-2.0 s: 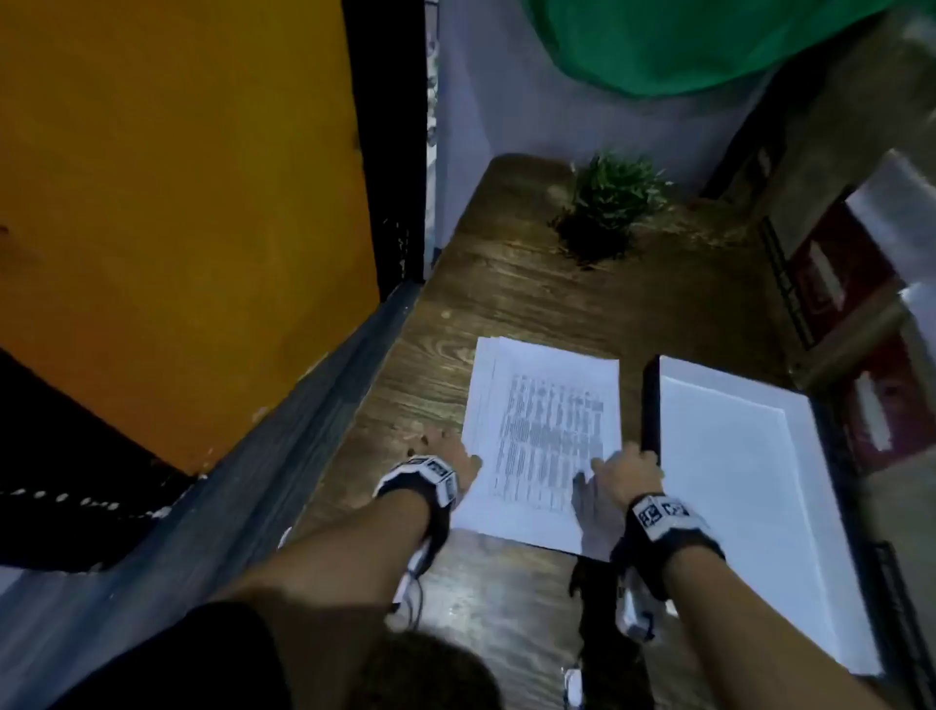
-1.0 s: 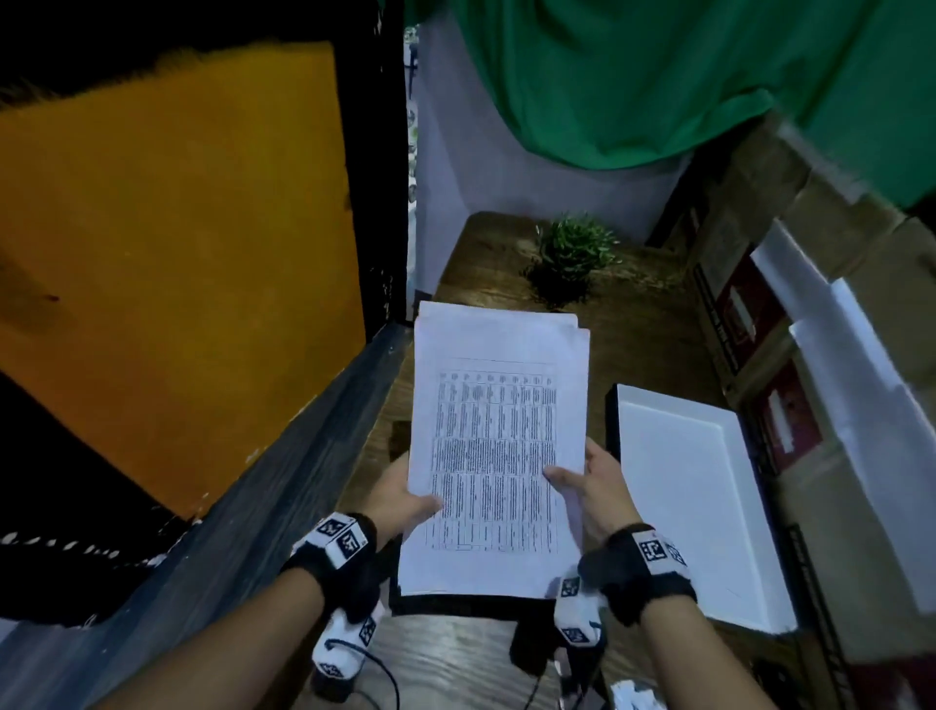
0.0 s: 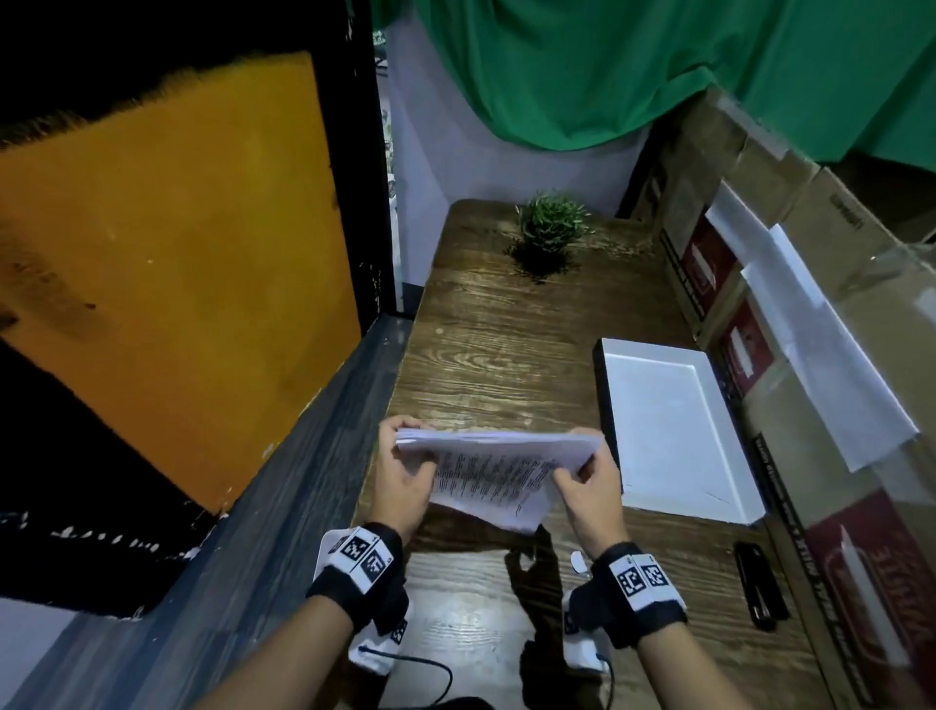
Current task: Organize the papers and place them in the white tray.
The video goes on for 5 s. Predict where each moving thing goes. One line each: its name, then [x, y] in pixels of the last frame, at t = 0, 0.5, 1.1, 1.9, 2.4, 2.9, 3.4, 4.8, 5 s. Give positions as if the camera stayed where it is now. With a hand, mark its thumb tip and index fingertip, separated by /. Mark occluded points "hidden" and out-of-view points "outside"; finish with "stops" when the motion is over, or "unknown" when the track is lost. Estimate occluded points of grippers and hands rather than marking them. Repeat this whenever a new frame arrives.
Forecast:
stack of printed papers: [494, 471] [497, 444] [486, 458] [475, 548] [466, 565] [478, 563] [477, 562] [477, 599] [472, 587]
black stapler: [759, 584] [759, 584] [759, 584] [759, 584] [753, 576] [747, 568] [543, 428] [486, 431] [485, 430]
left hand: [431, 463]/[418, 428] [429, 451]/[422, 416] [430, 436]/[417, 411] [431, 523]/[423, 497] [425, 532]/[428, 508] [441, 522]/[434, 503] [443, 523]/[440, 479] [466, 523]/[461, 477] [455, 521]/[445, 477]
right hand: [557, 472]/[559, 443] [552, 457]/[556, 424] [540, 459]/[541, 421] [539, 536]/[526, 514] [686, 521]/[689, 512] [746, 585]/[779, 577] [527, 423]/[542, 416] [477, 413]/[484, 423] [475, 408]/[482, 416]

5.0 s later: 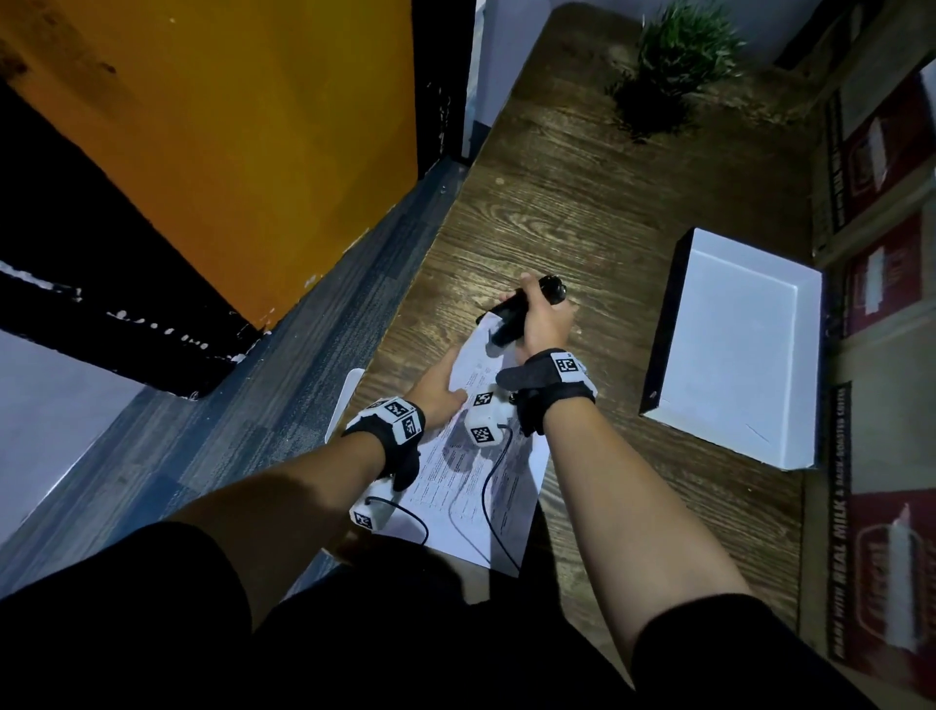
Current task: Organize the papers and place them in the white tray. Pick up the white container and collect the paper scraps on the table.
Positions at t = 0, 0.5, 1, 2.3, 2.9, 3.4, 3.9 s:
stack of printed papers: [471, 457] [494, 435] [480, 420] [745, 339] [725, 344] stops
black stapler: [524, 306] [736, 446] hidden hidden hidden hidden hidden
left hand: [468, 392]/[468, 345] [474, 382]/[479, 357] [457, 374]/[455, 353] [694, 378]/[676, 343] [693, 373]/[673, 333] unknown
right hand: [516, 277]/[522, 288] [710, 443]/[732, 443] [753, 526]/[768, 526] [780, 402]/[789, 389] [775, 399]/[798, 383] unknown

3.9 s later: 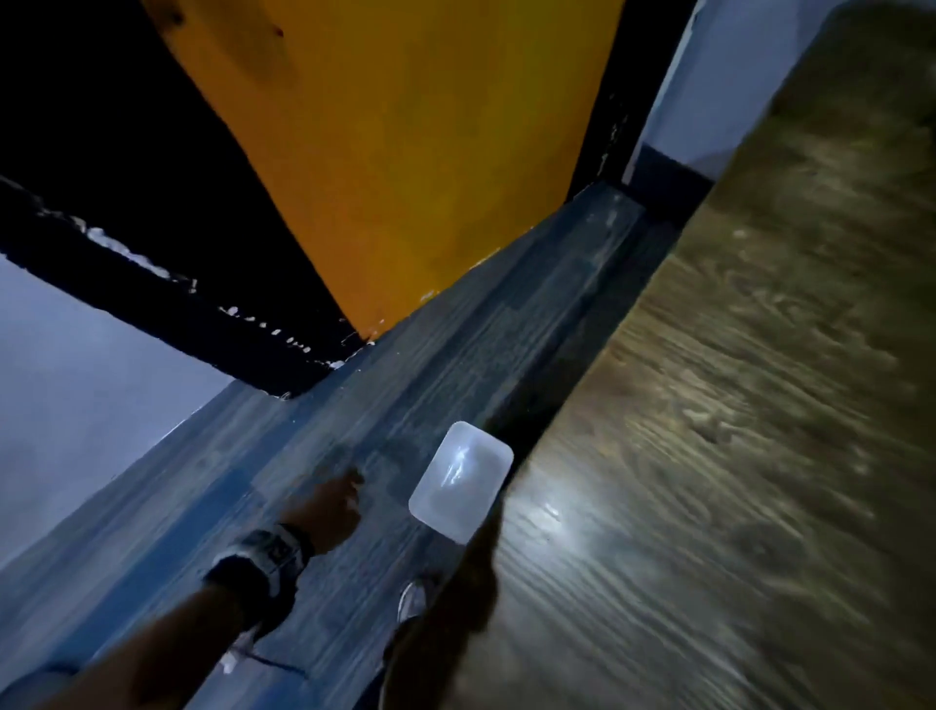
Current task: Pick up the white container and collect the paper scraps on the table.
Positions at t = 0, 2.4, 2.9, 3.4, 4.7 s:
white plastic container: [461, 482] hidden hidden [412, 509] [423, 507]

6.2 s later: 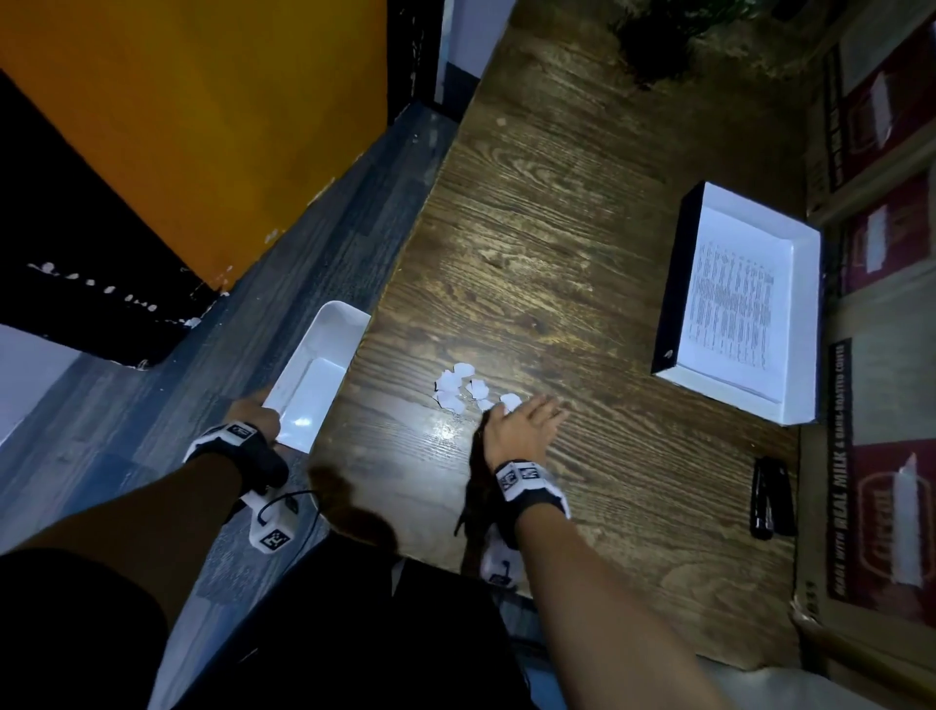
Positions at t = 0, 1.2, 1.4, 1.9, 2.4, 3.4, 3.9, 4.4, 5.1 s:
white paper scraps: [468, 391] [407, 394] [407, 394] [407, 394] [382, 388] [355, 368] [360, 363] stops
left hand: [270, 423]/[274, 409] [258, 410]/[278, 387] [260, 411]/[280, 389] [257, 412]/[280, 378] [248, 419]/[269, 390] [257, 420]/[285, 400] [251, 432]/[276, 402] [255, 434]/[282, 409] [248, 414]/[274, 386]
right hand: [503, 408]/[541, 402] [576, 417]/[604, 410] [495, 419]/[528, 414] [467, 436]/[506, 418] [373, 425]/[422, 404] [363, 463]/[412, 421] [284, 462]/[288, 416] [311, 421]/[287, 410] [358, 393]/[399, 370]

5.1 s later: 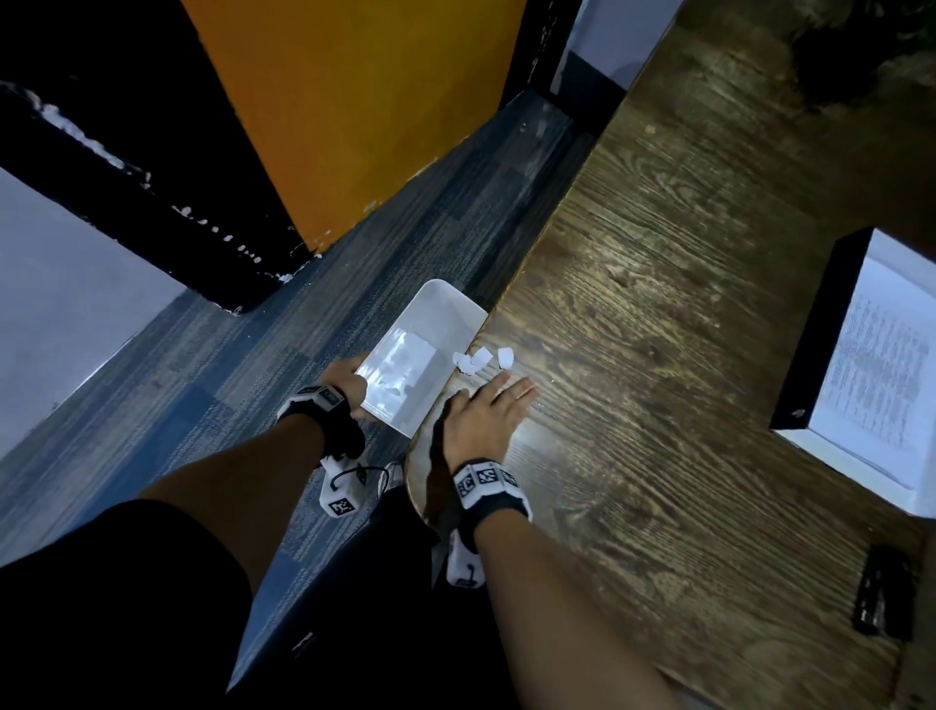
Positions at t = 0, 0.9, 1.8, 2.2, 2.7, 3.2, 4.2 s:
white plastic container: [420, 356] [422, 358] [427, 352] [425, 360] [431, 348] [432, 338] [429, 340]
white paper scraps: [480, 360] [494, 354] [413, 357] [407, 364] [416, 357] [413, 344] [412, 349]
left hand: [357, 390]/[382, 365] [366, 390]/[386, 365] [364, 393]/[384, 361] [370, 393]/[394, 364] [380, 385]/[401, 361] [364, 379]/[391, 353] [377, 375]/[396, 348]
right hand: [468, 391]/[508, 375] [484, 375]/[503, 353] [377, 427]/[393, 371] [467, 381]/[460, 358] [451, 367]/[491, 345] [395, 399]/[389, 375] [447, 344]/[463, 311]

